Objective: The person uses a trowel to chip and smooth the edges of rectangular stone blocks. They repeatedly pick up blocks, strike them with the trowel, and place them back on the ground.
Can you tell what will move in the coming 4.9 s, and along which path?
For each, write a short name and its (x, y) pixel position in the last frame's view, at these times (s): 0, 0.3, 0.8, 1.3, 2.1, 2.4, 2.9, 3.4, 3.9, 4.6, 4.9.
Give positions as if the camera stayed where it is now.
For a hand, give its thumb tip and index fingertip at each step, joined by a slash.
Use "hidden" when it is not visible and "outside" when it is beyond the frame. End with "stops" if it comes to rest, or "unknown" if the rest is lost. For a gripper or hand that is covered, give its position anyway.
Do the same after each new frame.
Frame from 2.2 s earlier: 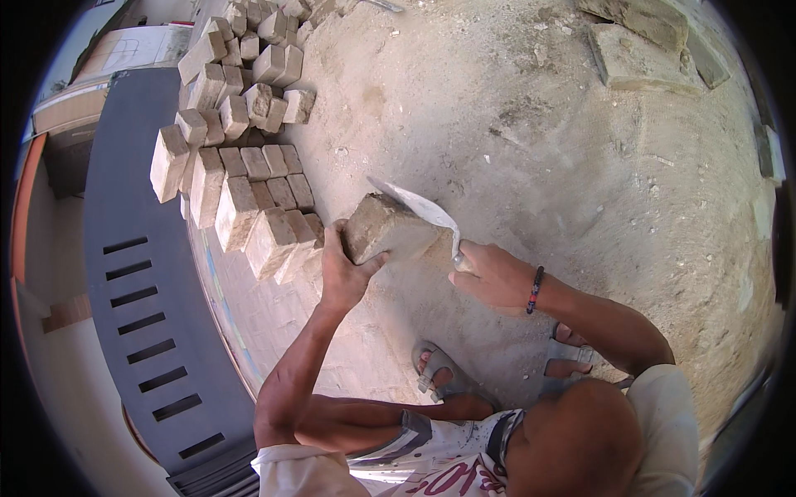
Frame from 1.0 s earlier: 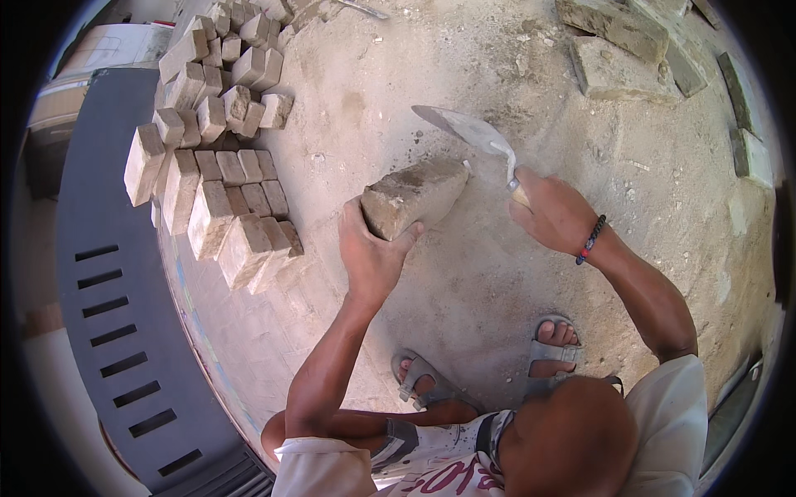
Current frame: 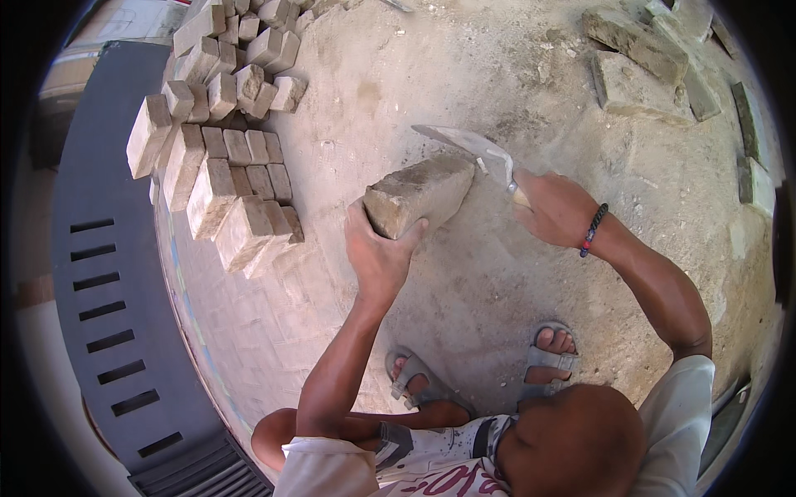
metal trowel with wooden handle: (476, 148) (453, 179) (484, 153) (508, 134) (417, 142) (408, 143) (403, 134) (406, 146) (421, 149) (433, 121) (457, 137)
rectangular grey-brown stone block: (419, 195) (423, 194) (415, 196) (414, 199) (391, 193) (383, 196) (379, 200) (384, 198) (387, 199) (409, 209) (415, 212)
left hand: (424, 222)/(378, 198) (428, 220)/(381, 196) (422, 224)/(370, 198) (393, 191)/(357, 180) (354, 179)/(336, 186) (342, 182)/(329, 190) (339, 185)/(326, 193) (344, 184)/(328, 191) (345, 189)/(329, 194) (405, 227)/(367, 214) (414, 241)/(375, 226)
right hand: (519, 211)/(527, 192) (507, 240)/(517, 218) (521, 216)/(530, 200) (505, 220)/(514, 207) (450, 220)/(459, 207) (448, 212)/(454, 197) (451, 203)/(455, 192) (452, 206)/(458, 196) (456, 205)/(465, 199) (470, 193)/(478, 178) (480, 208)/(489, 195)

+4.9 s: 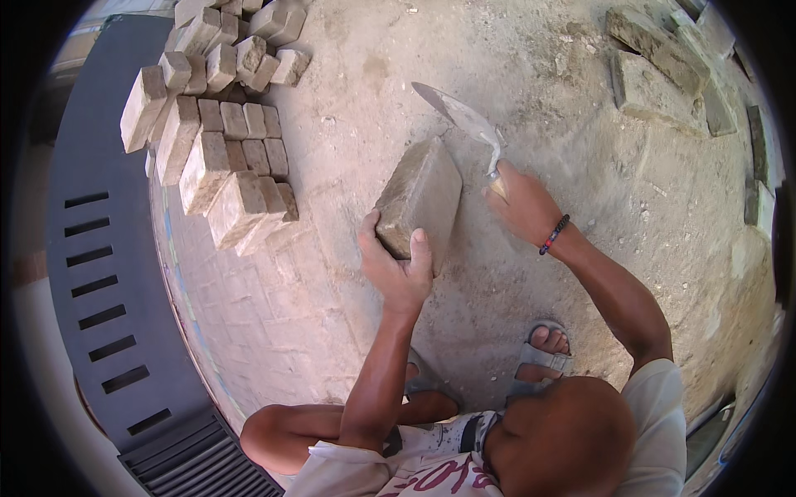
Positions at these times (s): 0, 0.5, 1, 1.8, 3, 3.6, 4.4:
metal trowel with wooden handle: (468, 121) (453, 152) (401, 208) (491, 126) (501, 173) (497, 175) (494, 205)
rectangular grey-brown stone block: (419, 196) (396, 190) (383, 188) (388, 175) (419, 226) (427, 228) (434, 222)
left hand: (417, 227)/(375, 208) (346, 203)/(336, 199) (318, 202)/(331, 191) (349, 163)/(344, 157) (399, 238)/(400, 222) (418, 278)/(397, 224) (432, 249)/(411, 203)
right hand: (487, 197)/(497, 184) (472, 215)/(481, 201) (458, 252)/(468, 234) (498, 226)/(513, 210) (509, 237)/(519, 226) (509, 238)/(519, 225) (499, 266)/(511, 254)

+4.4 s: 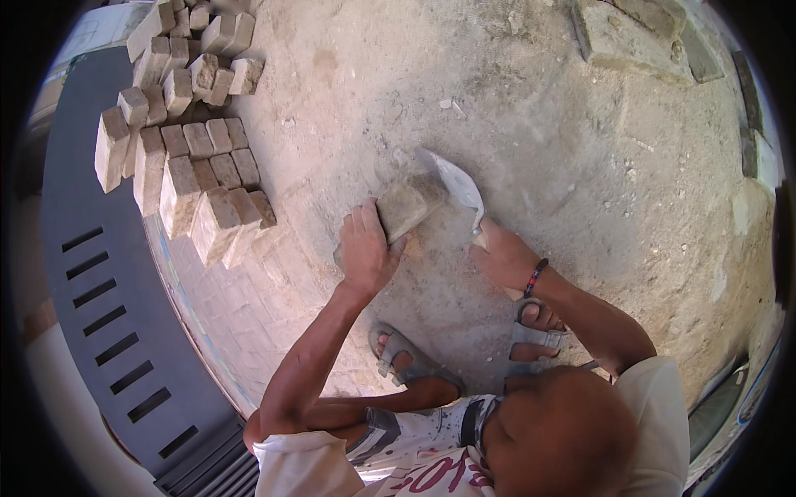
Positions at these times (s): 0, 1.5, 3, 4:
metal trowel with wooden handle: (458, 185) (461, 204) (453, 192) (450, 151)
rectangular grey-brown stone block: (400, 211) (404, 207) (363, 202) (364, 251)
left hand: (404, 239)/(374, 196) (417, 228)/(374, 178) (367, 237)/(320, 197) (372, 291)/(323, 255)
right hand: (471, 248)/(484, 233) (464, 268)/(480, 256) (465, 250)/(471, 242) (475, 255)/(485, 231)

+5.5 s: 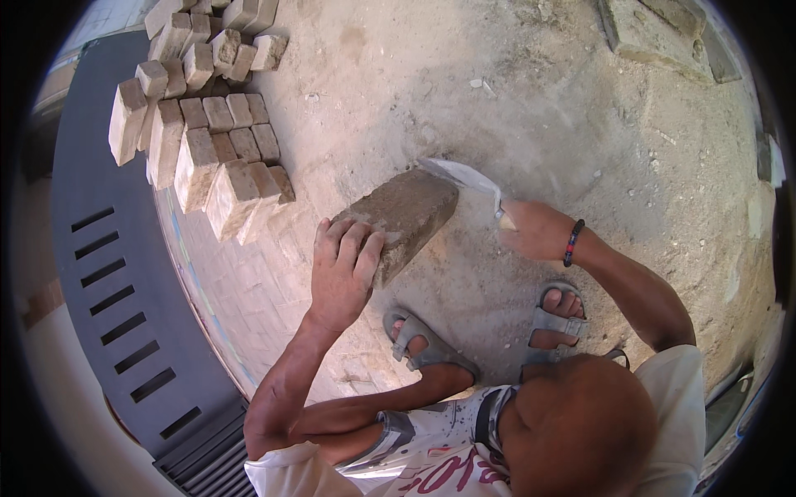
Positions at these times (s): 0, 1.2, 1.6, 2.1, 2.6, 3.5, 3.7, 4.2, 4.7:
metal trowel with wooden handle: (465, 176) (399, 163) (509, 137) (471, 126) (481, 173) (705, 214) (697, 219) (660, 161) (574, 50)
rectangular grey-brown stone block: (397, 220) (371, 214) (364, 231) (369, 236) (204, 217) (207, 208) stops
rectangular stone block with pale mortar patches: (655, 40) (655, 40) (655, 40) (655, 40) (655, 40) (653, 45) (655, 43) (623, 45) (476, 77)
left hand: (373, 263)/(375, 231) (371, 246)/(339, 211) (337, 223)/(358, 209) (341, 225)/(366, 200) (198, 204)/(214, 209) (622, 64)/outside (619, 60)/outside (567, 63)/outside (451, 104)/(366, 30)
right hand: (505, 233)/(508, 219) (432, 236)/(440, 219) (490, 247)/(497, 228) (503, 197)/(509, 184) (513, 232)/(517, 215) (655, 253)/(660, 249) (650, 259)/(654, 258) (628, 225)/(635, 217) (563, 187)/(564, 149)

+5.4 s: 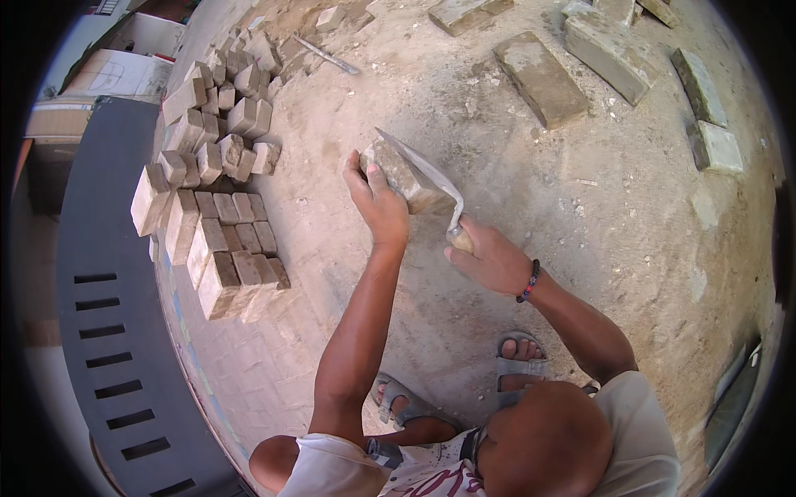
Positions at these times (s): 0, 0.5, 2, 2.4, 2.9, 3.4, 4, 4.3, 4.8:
metal trowel with wooden handle: (430, 173) (439, 176) (447, 216) (448, 214) (436, 242) (464, 174) (480, 173) (432, 280) (495, 174)
rectangular stone block with pale mortar patches: (404, 176) (402, 181) (405, 237) (401, 243) (397, 242) (392, 240) (389, 240) (397, 236) (409, 242)
left hand: (372, 167)/(357, 152) (363, 171)/(350, 164) (414, 286)/(376, 240) (416, 290)/(379, 245) (415, 291)/(378, 244) (423, 288)/(384, 241) (423, 288)/(384, 240) (424, 294)/(390, 247) (405, 295)/(376, 260)
right hand: (459, 242)/(462, 224) (464, 244)/(470, 233) (506, 267)/(514, 247) (500, 258)/(508, 237) (500, 270)/(508, 249) (510, 238)/(518, 219) (514, 248)/(523, 228) (492, 315)/(502, 292) (520, 239)/(533, 226)

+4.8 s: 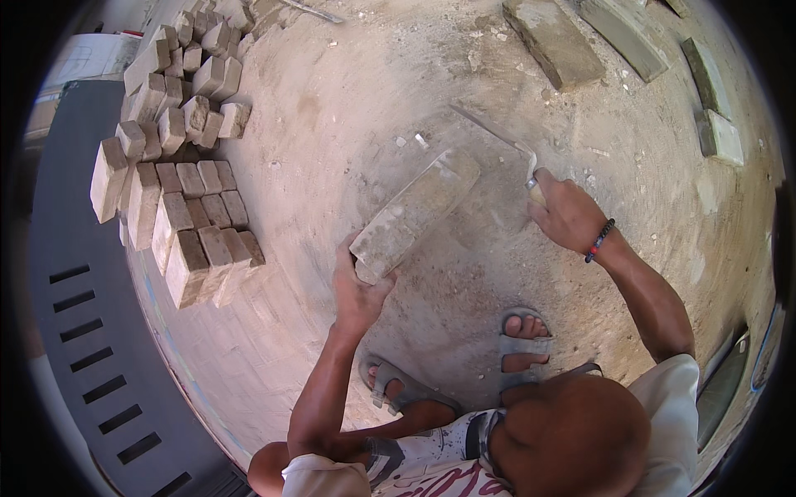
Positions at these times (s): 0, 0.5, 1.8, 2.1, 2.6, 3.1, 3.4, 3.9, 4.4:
metal trowel with wooden handle: (500, 135) (487, 153) (462, 178) (520, 155) (497, 200) (506, 226) (495, 237) (449, 262) (495, 209)
rectangular stone block with pale mortar patches: (414, 214) (393, 227) (391, 232) (418, 227) (437, 239) (446, 244) (444, 243) (421, 253) (429, 265)
left hand: (396, 272)/(361, 233) (362, 267)/(341, 238) (348, 241)/(373, 245) (365, 231)/(345, 217) (417, 248)/(389, 233) (397, 250)/(402, 240) (423, 244)/(400, 232) (431, 304)/(378, 256) (426, 320)/(378, 271)
right hand: (528, 209)/(541, 194) (495, 241)/(502, 235) (493, 251)/(496, 239) (527, 241)/(534, 227) (510, 285)/(520, 271) (516, 304)/(525, 287) (513, 304)/(520, 280) (519, 314)/(527, 292) (514, 278)/(521, 259)

